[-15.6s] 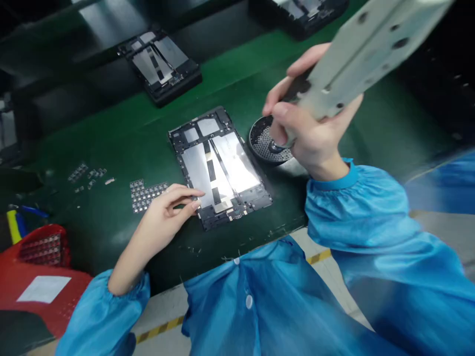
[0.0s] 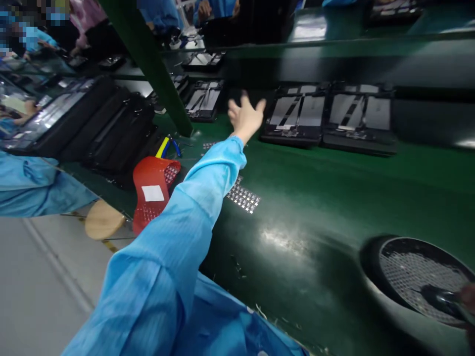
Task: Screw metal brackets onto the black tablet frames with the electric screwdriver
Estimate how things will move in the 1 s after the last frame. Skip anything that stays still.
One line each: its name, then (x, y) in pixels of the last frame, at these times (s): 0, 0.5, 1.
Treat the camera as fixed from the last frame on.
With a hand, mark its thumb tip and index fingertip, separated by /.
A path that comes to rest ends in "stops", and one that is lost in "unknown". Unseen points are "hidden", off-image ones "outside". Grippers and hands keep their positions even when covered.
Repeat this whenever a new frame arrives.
black tablet frame with silver panels: (203, 99) (213, 93) (319, 215)
left hand: (257, 104)/(248, 99) (227, 87)/(232, 92) (342, 274)/(319, 277)

